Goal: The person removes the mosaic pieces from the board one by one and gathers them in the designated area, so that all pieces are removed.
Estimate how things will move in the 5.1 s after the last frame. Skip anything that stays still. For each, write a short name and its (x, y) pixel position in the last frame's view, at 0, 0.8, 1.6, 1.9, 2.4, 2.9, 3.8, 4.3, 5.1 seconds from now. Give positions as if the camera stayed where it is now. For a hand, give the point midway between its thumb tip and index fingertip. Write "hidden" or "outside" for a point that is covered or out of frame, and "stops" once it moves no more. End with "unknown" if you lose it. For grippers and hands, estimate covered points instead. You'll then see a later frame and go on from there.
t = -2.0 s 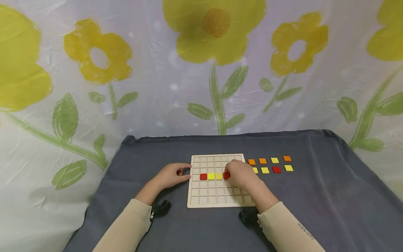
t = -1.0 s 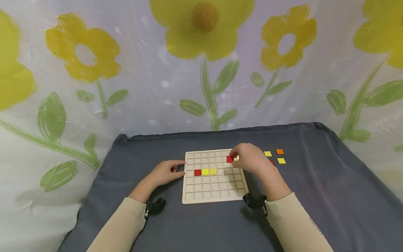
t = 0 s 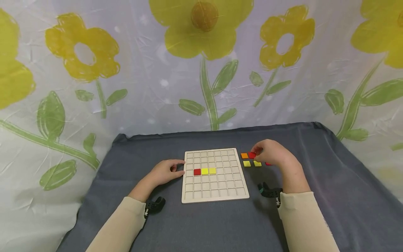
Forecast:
red square mosaic tile: (252, 155) (249, 172) stops
pale yellow square mosaic tile: (212, 171) (212, 171) (212, 171) (212, 171) (212, 171) (212, 171) (212, 171) (214, 167) (229, 152)
right hand: (247, 156) (245, 172) (238, 159) (229, 157) (213, 165) (210, 171) (210, 172) (211, 167) (225, 152)

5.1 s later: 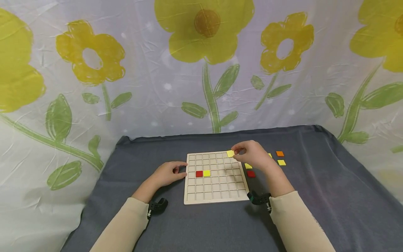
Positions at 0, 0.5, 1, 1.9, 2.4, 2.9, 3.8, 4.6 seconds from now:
pale yellow square mosaic tile: (230, 153) (242, 151) (255, 156) (262, 174) stops
right hand: (227, 154) (239, 152) (251, 157) (259, 173) (257, 163) (245, 149) (217, 151) (203, 168)

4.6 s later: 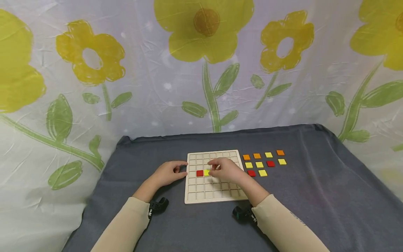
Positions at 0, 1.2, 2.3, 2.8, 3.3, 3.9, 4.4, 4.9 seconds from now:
bright yellow square mosaic tile: (207, 173) (207, 173) (208, 170) (213, 162) (224, 152) (240, 148) (254, 149) (268, 154)
right hand: (203, 167) (204, 173) (205, 170) (210, 161) (221, 152) (237, 148) (250, 149) (265, 154)

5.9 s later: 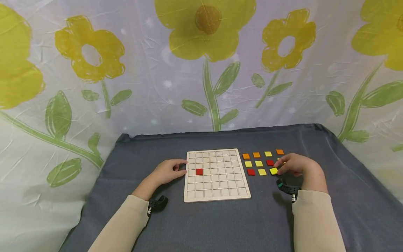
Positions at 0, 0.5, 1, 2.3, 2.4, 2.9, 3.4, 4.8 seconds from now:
right hand: (269, 170) (271, 166) (268, 150) (218, 151) (214, 152) (201, 162) (196, 171) (196, 171)

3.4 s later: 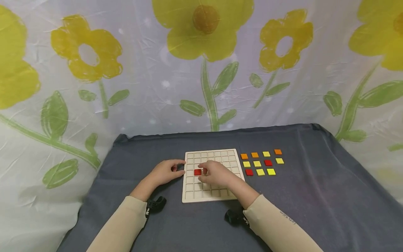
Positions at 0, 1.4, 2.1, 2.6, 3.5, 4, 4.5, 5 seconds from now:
red square mosaic tile: (198, 172) (197, 172) (197, 172) (199, 168) (213, 155) (227, 146) (240, 141) (254, 139)
right hand: (194, 171) (194, 171) (192, 172) (194, 168) (208, 153) (223, 145) (236, 141) (249, 138)

